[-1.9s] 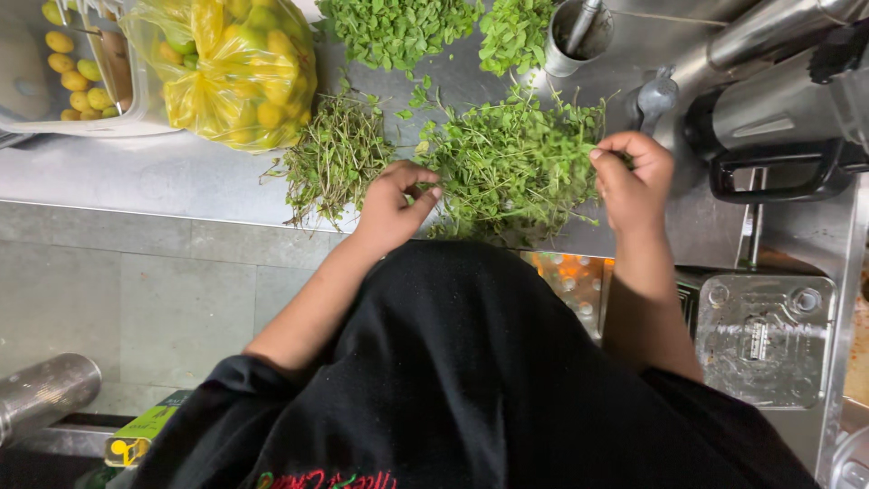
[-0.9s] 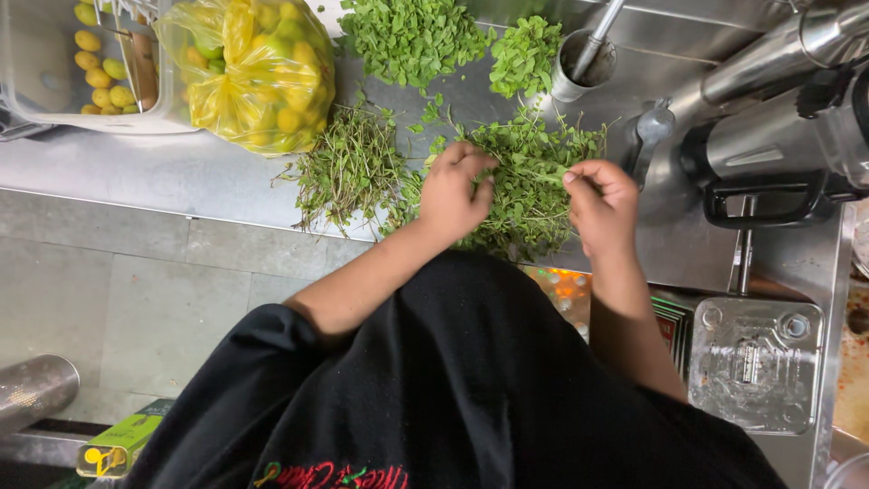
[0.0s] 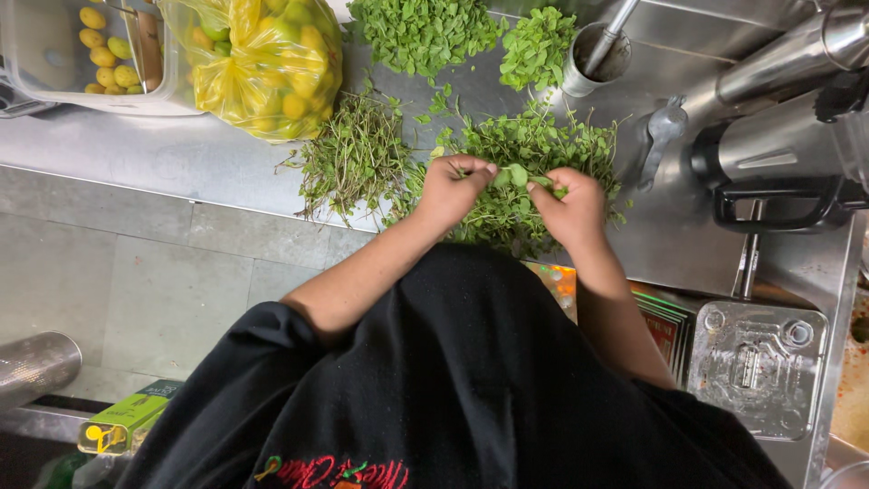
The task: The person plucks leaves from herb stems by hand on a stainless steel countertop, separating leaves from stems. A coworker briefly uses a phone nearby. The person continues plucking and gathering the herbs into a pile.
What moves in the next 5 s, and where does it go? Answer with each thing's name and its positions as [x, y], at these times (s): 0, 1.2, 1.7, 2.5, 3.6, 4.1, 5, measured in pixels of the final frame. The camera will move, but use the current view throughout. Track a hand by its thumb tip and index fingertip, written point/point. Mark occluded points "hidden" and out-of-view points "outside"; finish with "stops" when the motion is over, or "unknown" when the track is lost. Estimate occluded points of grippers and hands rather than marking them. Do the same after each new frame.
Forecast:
leafy herb sprig: [515, 177] [514, 182] [516, 197] [514, 175] [491, 166] [485, 163] [495, 215]
handful of herb leaves: [557, 192] [543, 198] [550, 196] [551, 176] [547, 211] [529, 210] [568, 210]
left hand: [492, 170]/[496, 174] [508, 198]/[513, 195] [512, 202]/[509, 210] [495, 189]/[495, 200] [474, 179]/[471, 193] [469, 169]/[471, 181] [495, 215]/[487, 226]
right hand: [533, 185]/[543, 183] [516, 192]/[519, 189] [522, 184]/[525, 181] [540, 180]/[535, 191] [549, 185]/[540, 180] [504, 202]/[499, 204] [503, 203]/[503, 215]

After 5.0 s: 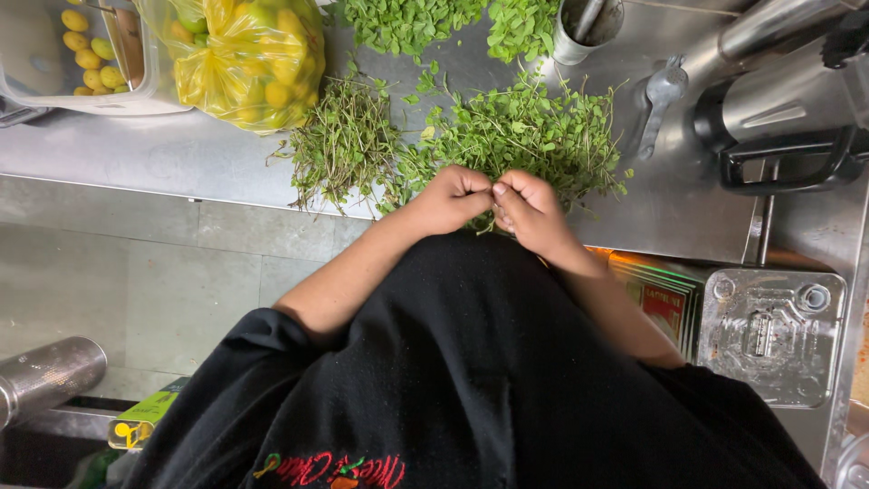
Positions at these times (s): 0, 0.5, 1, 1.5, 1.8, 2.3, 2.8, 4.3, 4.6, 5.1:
leafy herb sprig: hidden hidden hidden [517, 155] [530, 142] [471, 109] [465, 135] [468, 153] [479, 163] [470, 178]
handful of herb leaves: [565, 192] [587, 191] [559, 183] [620, 183] [597, 189] hidden hidden [506, 200] [501, 198] [494, 194]
left hand: [490, 200]/[482, 213] [347, 131]/[359, 126] [459, 169]/[459, 156] [500, 165]/[501, 164] [514, 156]/[509, 160] [462, 126]/[463, 132] [458, 151]/[459, 152] [467, 177]/[460, 183] [479, 200]/[475, 201] [466, 184]/[460, 188]
right hand: [497, 188]/[498, 200] [590, 163]/[581, 156] [538, 172]/[541, 170] [598, 162]/[598, 164] [565, 178]/[582, 156] [527, 175]/[545, 183] [465, 161]/[471, 152] [498, 173]/[487, 165] [484, 171]/[481, 167] [479, 187]/[481, 186]

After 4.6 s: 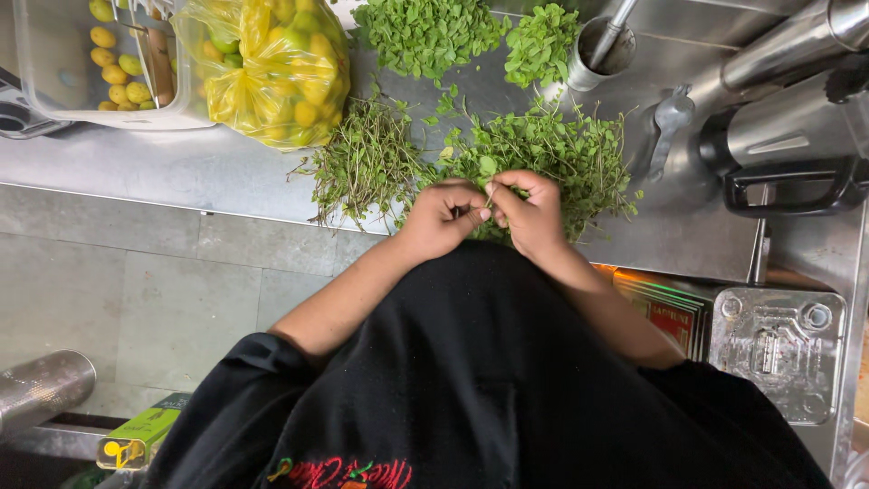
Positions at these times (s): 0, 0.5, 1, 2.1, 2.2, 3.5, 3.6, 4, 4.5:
leafy herb sprig: [487, 179] [480, 193] [487, 189] [486, 202] [487, 201] hidden hidden hidden hidden
handful of herb leaves: [509, 213] [502, 209] [512, 194] [516, 204] [518, 201] [552, 181] [554, 180] hidden hidden
left hand: [488, 215]/[484, 215] [476, 199]/[470, 203] [474, 198]/[474, 204] [472, 207]/[467, 203] [473, 206]/[467, 203] [379, 149]/[363, 128] [405, 161]/[395, 145] [461, 200]/[455, 188] [486, 175]/[483, 161]
right hand: [492, 187]/[489, 184] [488, 202]/[490, 201] [495, 201]/[491, 174] [499, 198]/[498, 195] [501, 197]/[499, 195] [559, 167]/[558, 162] [526, 176]/[528, 170] [478, 152]/[482, 148] [494, 150]/[498, 149]

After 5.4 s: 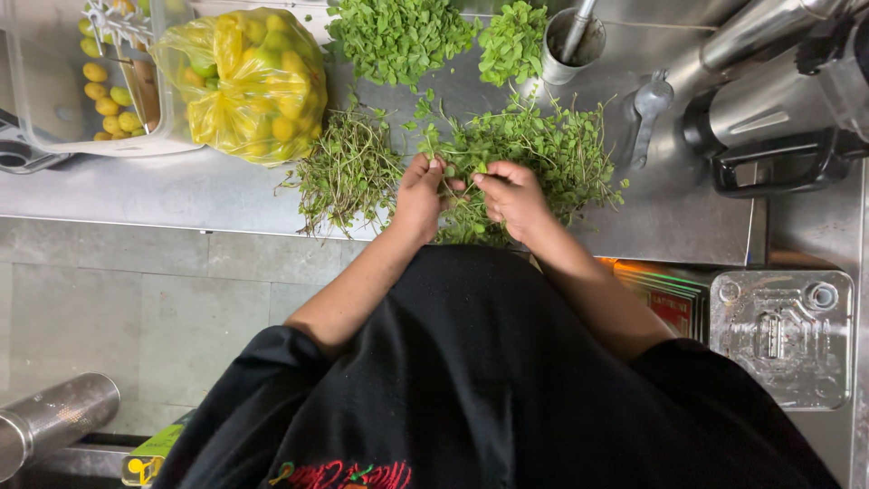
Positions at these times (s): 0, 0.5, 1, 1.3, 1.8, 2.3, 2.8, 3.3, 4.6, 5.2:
leafy herb sprig: [456, 166] [460, 178] [467, 185] [474, 176] [470, 176] [479, 175] [470, 183] [465, 173] [473, 178] [466, 186]
handful of herb leaves: hidden hidden hidden hidden [505, 194] [530, 185] [505, 180] [516, 179] [530, 196] [496, 185]
left hand: [438, 162]/[446, 164] [466, 196]/[468, 178] [463, 194]/[467, 186] [464, 195]/[467, 186] [455, 195]/[458, 186] [459, 193]/[463, 185] [471, 195]/[470, 203] [453, 186]/[449, 181] [461, 195]/[454, 202] [462, 193]/[455, 199]
right hand: [477, 177]/[477, 178] [484, 168]/[475, 163] [492, 167]/[492, 171] [478, 181]/[478, 168] [501, 172]/[493, 166] [524, 154]/[525, 157] [485, 171]/[485, 172] [492, 166]/[494, 161] [520, 172]/[506, 150] [479, 178]/[480, 175]

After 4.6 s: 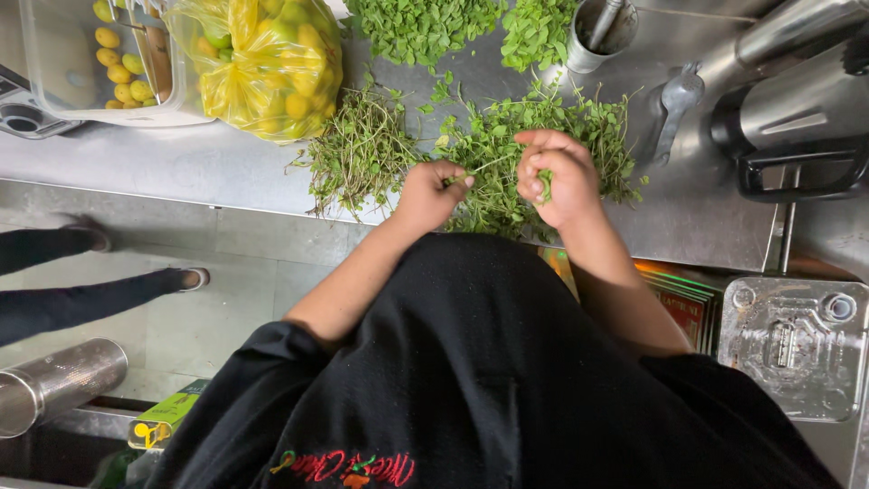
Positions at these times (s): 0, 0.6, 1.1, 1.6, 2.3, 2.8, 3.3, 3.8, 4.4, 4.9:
leafy herb sprig: [485, 164] [477, 172] [469, 182] [470, 171] [452, 157] hidden hidden hidden hidden hidden
handful of herb leaves: [543, 185] [509, 172] [492, 181] [513, 174] [524, 186] [554, 184] [514, 187] [511, 205] hidden hidden
left hand: [472, 181]/[464, 189] [472, 180]/[465, 186] [466, 194]/[471, 184] [468, 177]/[467, 171] [441, 154]/[445, 160] [352, 122]/[335, 102] [482, 194]/[481, 176] [444, 189]/[439, 189] [439, 177]/[425, 196] [496, 213]/[491, 206]
right hand: [534, 159]/[520, 136] [491, 165]/[492, 161] [466, 191]/[473, 177] [487, 171]/[490, 168] [516, 156]/[519, 157] [565, 154]/[555, 163] [490, 148]/[480, 152] [492, 167]/[490, 177] [520, 190]/[544, 195] [515, 201]/[523, 191]

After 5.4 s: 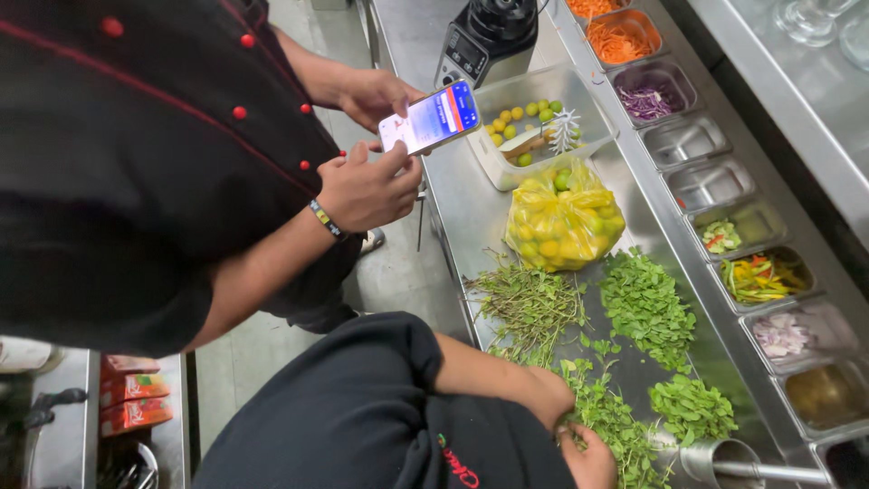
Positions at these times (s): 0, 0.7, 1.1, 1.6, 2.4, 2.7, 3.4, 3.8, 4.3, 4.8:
leafy herb sprig: [568, 427] [571, 426] [566, 434] [586, 429] [626, 420] [626, 421] [612, 430] [598, 410] [595, 421] [595, 413]
left hand: [544, 440]/[546, 422] [549, 435]/[547, 432] [560, 429]/[561, 434] [591, 387]/[601, 398] [587, 417]/[599, 422] [595, 427]/[597, 425] [601, 427]/[602, 429] [595, 409]/[590, 412] [591, 415]/[585, 419] [586, 407]/[584, 415]
right hand: [560, 429]/[570, 424] [577, 425]/[582, 410] [563, 438]/[569, 426] [576, 444]/[582, 438] [624, 419]/[620, 423] [614, 423]/[614, 422] [629, 430]/[621, 434] [616, 437]/[610, 433] [604, 417]/[599, 412] [608, 408]/[599, 418]

